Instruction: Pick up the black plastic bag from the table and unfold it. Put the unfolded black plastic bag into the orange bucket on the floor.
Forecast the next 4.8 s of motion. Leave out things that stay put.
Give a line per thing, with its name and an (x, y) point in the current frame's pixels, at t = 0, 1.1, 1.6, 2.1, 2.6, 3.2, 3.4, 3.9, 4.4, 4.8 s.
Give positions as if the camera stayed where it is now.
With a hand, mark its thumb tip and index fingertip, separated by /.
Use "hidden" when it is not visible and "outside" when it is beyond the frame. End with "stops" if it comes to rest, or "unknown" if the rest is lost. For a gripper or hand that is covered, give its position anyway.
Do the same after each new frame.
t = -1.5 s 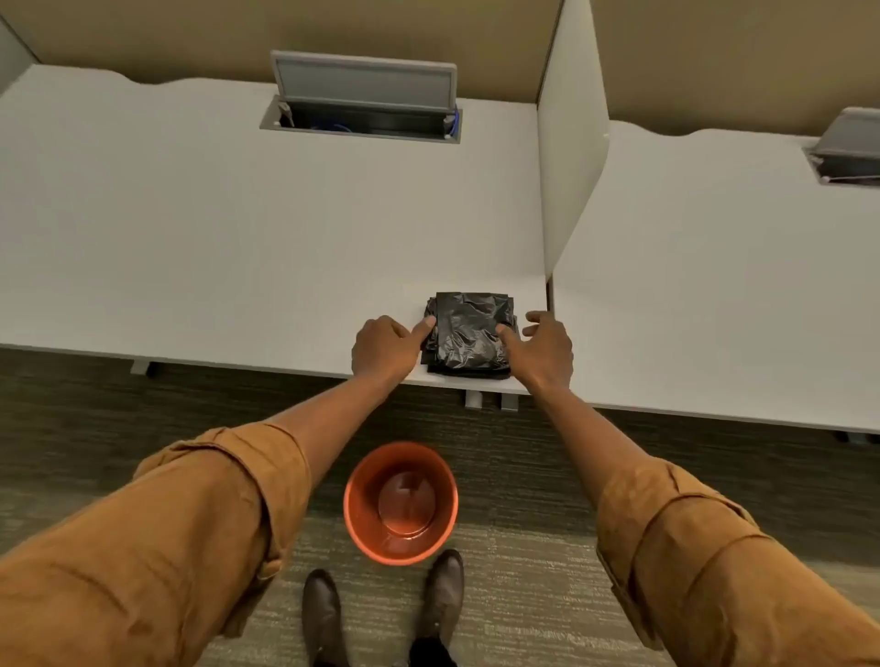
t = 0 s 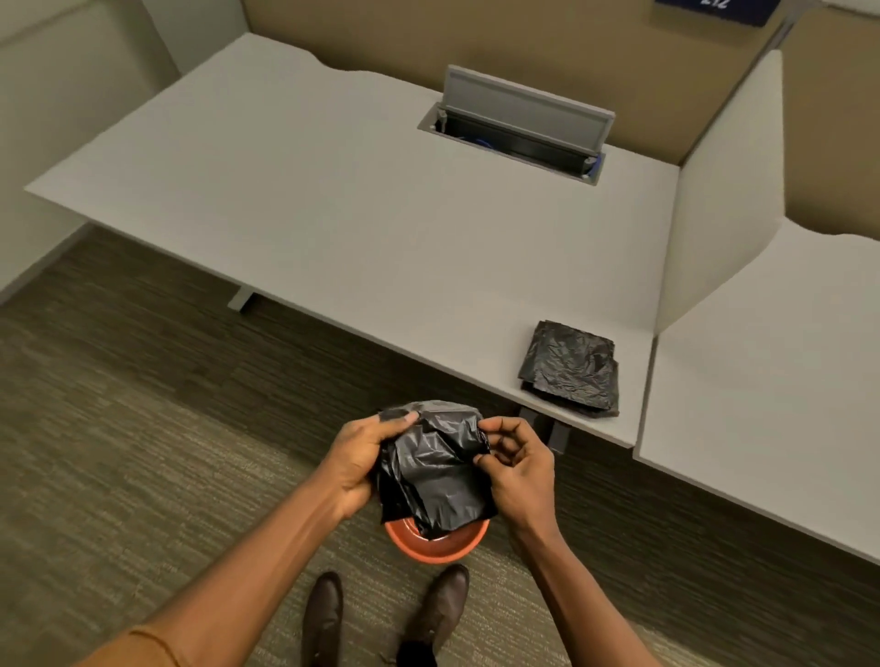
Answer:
black plastic bag: (435, 465) (242, 510) (220, 585) (271, 583) (241, 544) (276, 525) (269, 541) (280, 546) (315, 535) (311, 562)
left hand: (420, 421)/(427, 421) (236, 465)/(251, 481) (245, 458)/(255, 501) (253, 585)/(263, 547) (245, 541)/(246, 521) (205, 528)/(213, 541) (204, 497)/(180, 507) (248, 501)/(261, 484) (239, 471)/(251, 486) (243, 454)/(249, 477)
right hand: (481, 464)/(483, 432) (299, 493)/(328, 454) (220, 541)/(239, 503) (302, 497)/(299, 496) (305, 479)/(321, 480) (339, 482)/(348, 479) (320, 477)/(322, 481) (322, 495)/(336, 486) (427, 487)/(417, 502) (398, 495)/(390, 496)

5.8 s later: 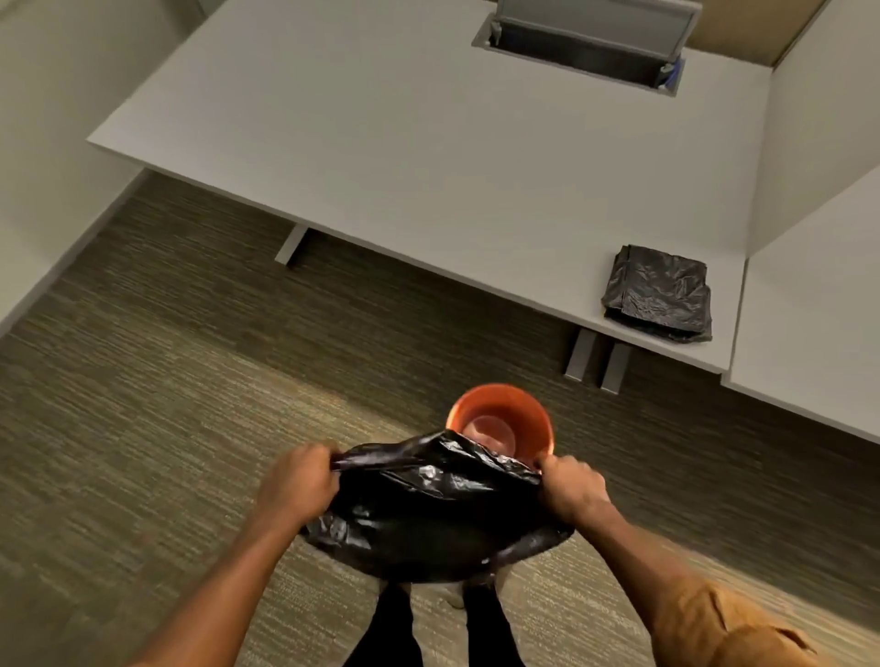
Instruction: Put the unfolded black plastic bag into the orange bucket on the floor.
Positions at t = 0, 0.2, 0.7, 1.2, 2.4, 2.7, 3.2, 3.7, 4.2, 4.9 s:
black plastic bag: (436, 509) (441, 510) (455, 453) (495, 444) (500, 446) (495, 456) (494, 435) (490, 460) (502, 455) (500, 449)
left hand: (329, 467)/(333, 462) (321, 440)/(326, 440) (356, 440)/(355, 440) (403, 450)/(413, 436) (427, 425)/(440, 435) (431, 433)/(443, 439) (425, 412)/(433, 418) (431, 435)/(435, 441) (445, 426)/(446, 431) (443, 413)/(440, 412)
right hand: (549, 485)/(541, 476) (552, 470)/(546, 466) (556, 456)/(563, 444) (582, 447)/(585, 449) (573, 438)/(562, 449) (563, 455)/(539, 471) (553, 435)/(542, 434) (553, 477)/(548, 481) (560, 461)/(561, 463) (562, 444)/(562, 441)

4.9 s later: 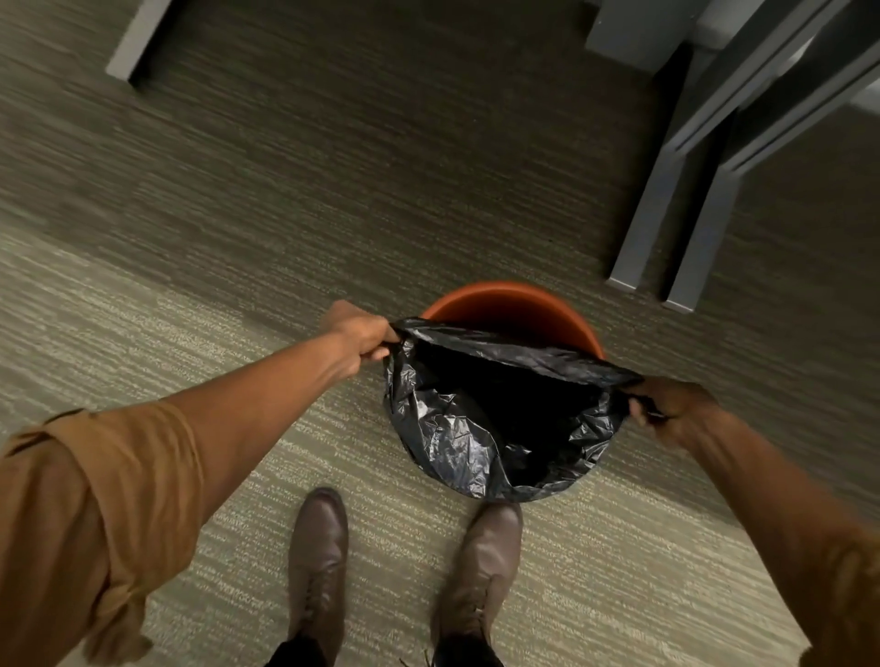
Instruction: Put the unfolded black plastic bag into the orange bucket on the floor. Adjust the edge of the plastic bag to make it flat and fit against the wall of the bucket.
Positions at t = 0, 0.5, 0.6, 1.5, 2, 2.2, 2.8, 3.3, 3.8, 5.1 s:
black plastic bag: (505, 408) (502, 394) stops
left hand: (394, 342)/(388, 339) (424, 304)/(418, 307) (422, 300)/(414, 304) (416, 296)/(402, 322) (509, 487)/(473, 423) (498, 489)/(454, 435) (465, 496)/(450, 442) (444, 387)/(415, 362) (426, 370)/(417, 349) (455, 450)/(446, 477)
right hand: (620, 399)/(622, 395) (598, 318)/(591, 335) (592, 314)/(589, 334) (591, 341)/(605, 354) (489, 401)/(497, 372) (496, 433)/(512, 403) (455, 433)/(445, 412) (533, 392)/(551, 370) (557, 440)/(581, 425) (542, 446)/(540, 451)

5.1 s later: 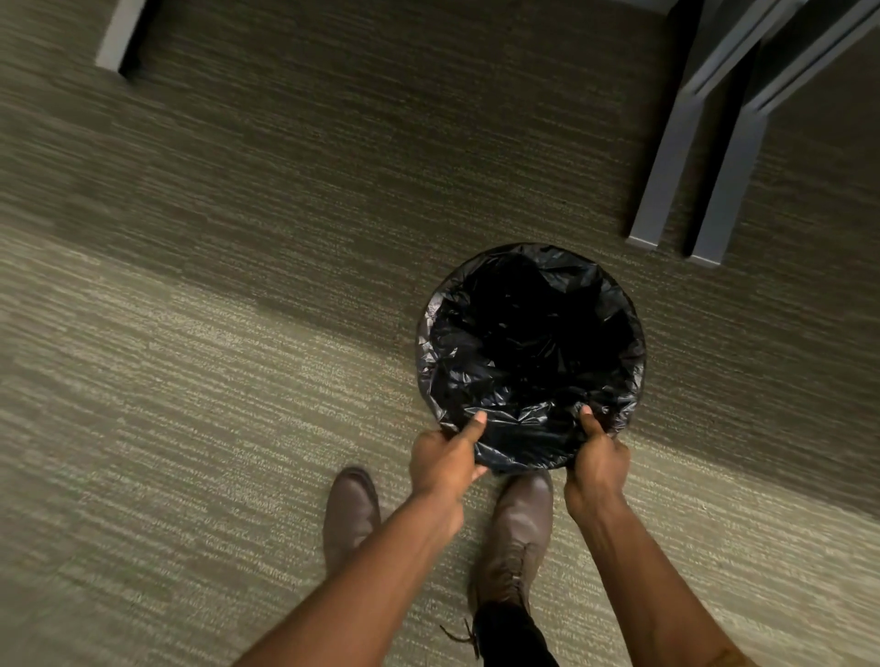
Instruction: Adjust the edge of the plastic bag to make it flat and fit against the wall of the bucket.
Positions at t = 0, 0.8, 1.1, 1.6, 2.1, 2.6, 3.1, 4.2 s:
left hand: (484, 419)/(476, 446) (474, 429)/(475, 439) (472, 438)/(477, 432) (468, 437)/(488, 432) (473, 432)/(474, 425) (473, 429)/(475, 422) (472, 408)/(476, 412) (440, 385)/(431, 380)
right hand: (572, 410)/(570, 416) (552, 437)/(572, 460) (555, 440)/(566, 452) (499, 431)/(516, 425) (449, 320)/(480, 331) (469, 356)/(499, 339) (513, 396)/(540, 385) (595, 422)/(619, 410)

